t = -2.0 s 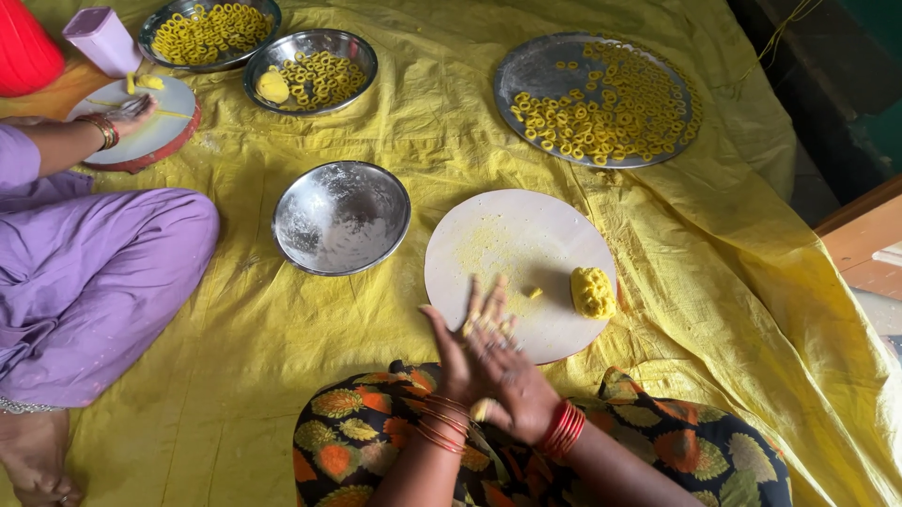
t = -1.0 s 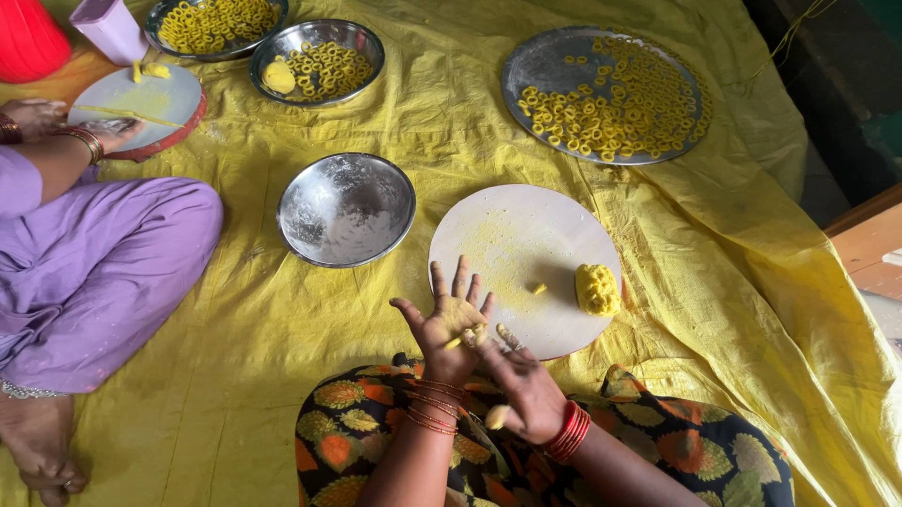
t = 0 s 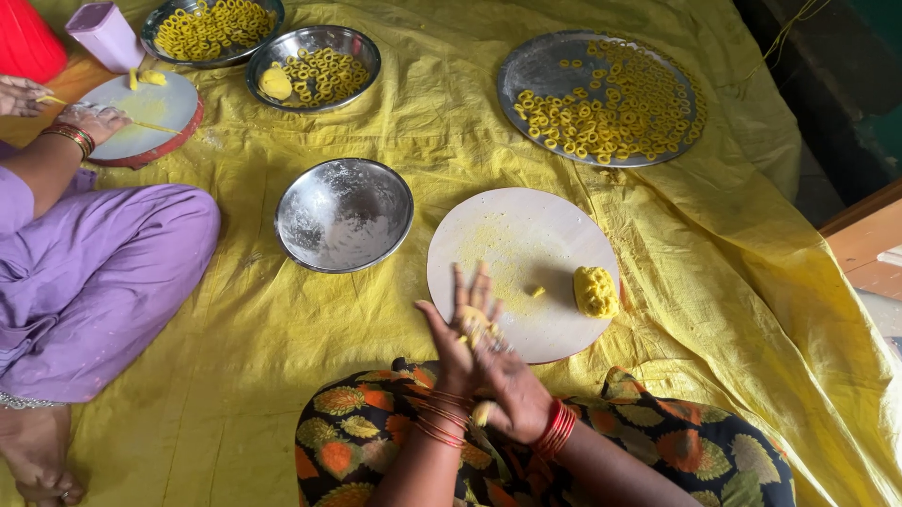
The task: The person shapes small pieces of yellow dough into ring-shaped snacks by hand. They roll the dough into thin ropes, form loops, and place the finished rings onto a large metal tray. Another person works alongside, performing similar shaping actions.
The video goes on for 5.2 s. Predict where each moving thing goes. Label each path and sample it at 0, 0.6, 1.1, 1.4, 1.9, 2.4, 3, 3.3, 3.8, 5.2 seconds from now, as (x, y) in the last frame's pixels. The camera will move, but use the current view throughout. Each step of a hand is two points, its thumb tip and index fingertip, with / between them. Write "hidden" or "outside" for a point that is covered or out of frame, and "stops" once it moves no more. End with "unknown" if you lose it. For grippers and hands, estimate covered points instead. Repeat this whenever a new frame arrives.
yellow dough strip for a ring: (469, 334) (461, 322) (465, 328) (465, 333) (462, 339) (468, 341) (468, 347) (469, 336) (481, 341) (532, 319)
left hand: (415, 306)/(459, 265) (400, 300)/(459, 255) (396, 303)/(453, 257) (401, 302)/(458, 257) (386, 302)/(441, 256) (413, 307)/(469, 266) (399, 301)/(451, 256) (415, 302)/(468, 263) (416, 302)/(482, 265) (522, 324)/(528, 325)
right hand: (485, 411)/(481, 336) (499, 392)/(501, 320) (496, 416)/(485, 338) (502, 408)/(495, 329) (495, 424)/(480, 344) (493, 394)/(492, 318) (490, 429)/(478, 352) (484, 415)/(476, 339) (495, 355)/(501, 313) (538, 325)/(533, 305)

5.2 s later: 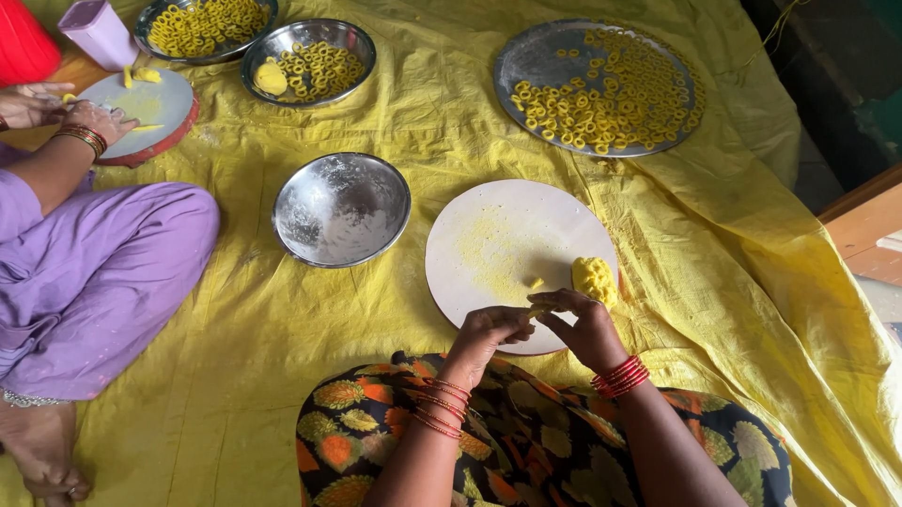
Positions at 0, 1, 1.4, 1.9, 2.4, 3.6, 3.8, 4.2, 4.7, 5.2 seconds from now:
yellow dough strip for a ring: (533, 313) (498, 324) (484, 329) (480, 315) (483, 302) (509, 300) (509, 301) (506, 306) (510, 315) (512, 320)
left hand: (523, 318)/(529, 319) (505, 303)/(514, 309) (491, 299)/(499, 304) (477, 295)/(489, 291) (472, 290)/(482, 282) (491, 300)/(489, 292) (491, 299)/(490, 293) (495, 300)/(497, 298) (503, 307)/(509, 310) (506, 313)/(509, 317)
right hand: (539, 318)/(534, 299) (585, 286)/(582, 274) (620, 271)/(622, 272) (599, 294)/(602, 288) (521, 317)/(519, 306) (534, 294)/(530, 289) (537, 291)/(527, 284) (520, 305)/(522, 286) (515, 310)/(512, 300) (516, 316)/(520, 297)

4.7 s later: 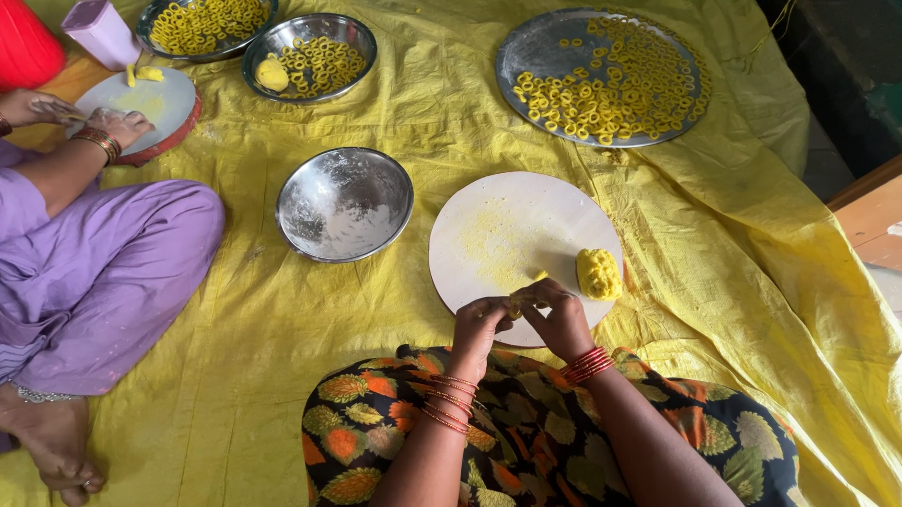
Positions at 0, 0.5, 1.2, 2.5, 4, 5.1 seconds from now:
right hand: (521, 305)/(518, 295) (523, 311)/(526, 292) (523, 316)/(524, 301) (535, 304)/(534, 283) (527, 304)/(521, 290) (518, 302)/(508, 286)

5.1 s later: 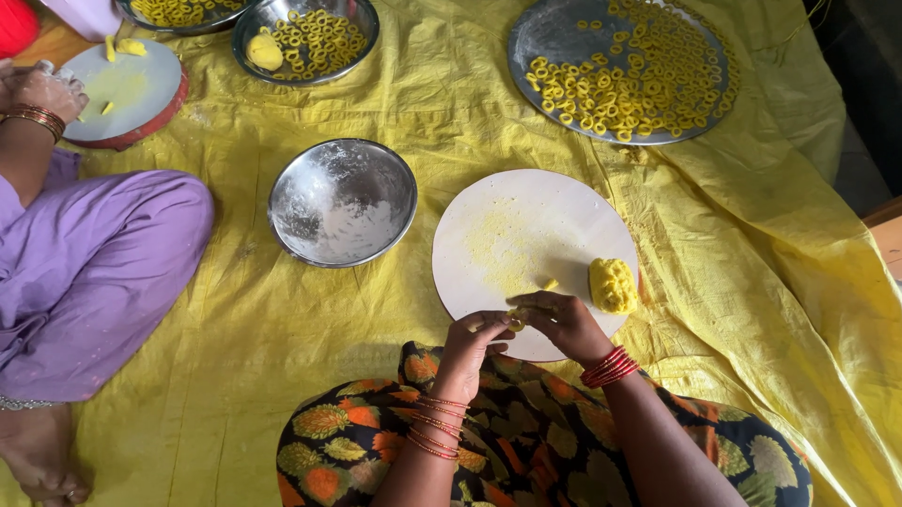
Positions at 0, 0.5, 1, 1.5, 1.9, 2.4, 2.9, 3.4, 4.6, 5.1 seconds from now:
yellow dough strip for a ring: (516, 323) (516, 317) (510, 316) (516, 316) (520, 319) (527, 325) (675, 54) hidden hidden hidden
left hand: (507, 318)/(510, 320) (501, 315)/(510, 317) (507, 317)/(509, 316) (508, 318)/(513, 313) (514, 325)/(512, 314) (505, 313)/(488, 289) (494, 305)/(473, 283) (501, 314)/(481, 287) (400, 277)/(379, 224) (470, 252)/(461, 233)
right hand: (523, 318)/(512, 300) (524, 316)/(518, 296) (526, 310)/(514, 296) (529, 304)/(516, 299) (526, 312)/(515, 310) (538, 315)/(526, 315) (677, 67)/(688, 50) (520, 359)/(521, 344) (667, 327)/(683, 312) (583, 295)/(577, 285)

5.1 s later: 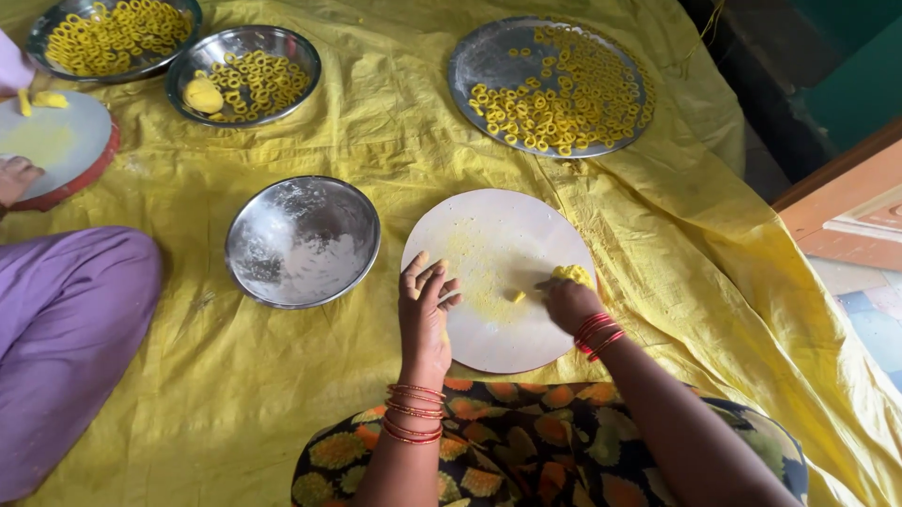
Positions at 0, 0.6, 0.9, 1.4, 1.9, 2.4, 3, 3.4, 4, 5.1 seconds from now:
small yellow dough piece: (517, 296) (518, 303) hidden hidden hidden hidden (473, 319) (460, 314) hidden (505, 310)
left hand: (440, 270)/(427, 252) (460, 274)/(448, 261) (464, 275)/(451, 262) (466, 276)/(454, 262) (412, 270)/(461, 249) (411, 281)/(460, 241) (403, 294)/(462, 251) (391, 288)/(443, 244) (372, 290)/(404, 237) (450, 308)/(486, 269)
right hand: (545, 297)/(538, 289) (518, 308)/(517, 301) (563, 273)/(565, 271) (579, 266)/(580, 263) (570, 297)/(576, 285) (489, 311)/(477, 301) (476, 337)/(480, 277) (473, 349)/(473, 319) (459, 412)/(453, 340) (501, 312)/(512, 260)

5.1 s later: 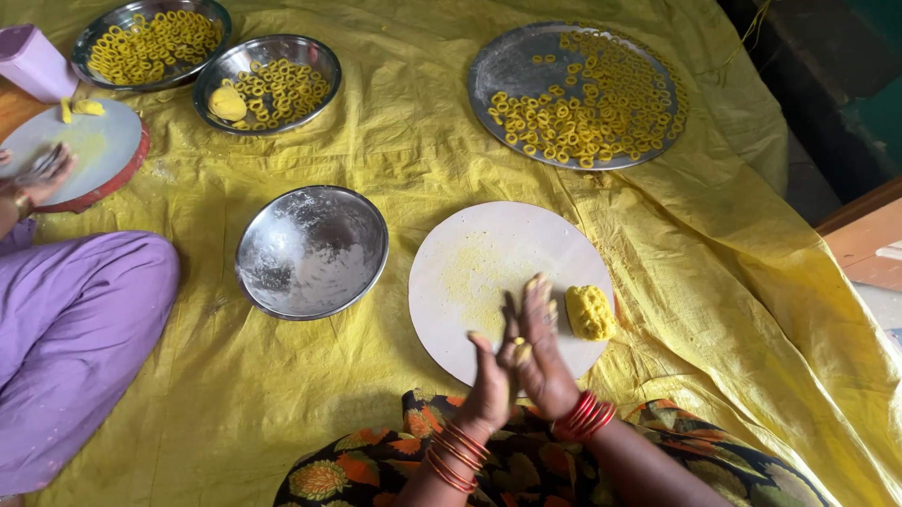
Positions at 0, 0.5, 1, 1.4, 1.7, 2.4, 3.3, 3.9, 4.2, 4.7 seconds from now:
small yellow dough piece: (519, 344) (514, 339) (447, 339) (470, 339) (448, 348) (456, 353) (465, 334) (442, 351) (467, 335) (441, 347)
left hand: (462, 335)/(505, 292) (455, 331)/(523, 306) (372, 309)/(428, 257) (411, 318)/(469, 275) (379, 311)/(430, 262) (389, 310)/(440, 264) (430, 302)/(459, 271) (385, 315)/(436, 260) (411, 312)/(473, 269) (374, 309)/(427, 254)
right hand: (517, 342)/(532, 285) (516, 351)/(536, 276) (514, 407)/(505, 328) (495, 406)/(491, 319) (513, 410)/(507, 338) (500, 422)/(486, 342) (473, 409)/(475, 335) (475, 454)/(459, 368) (492, 391)/(487, 312) (514, 411)/(507, 330)

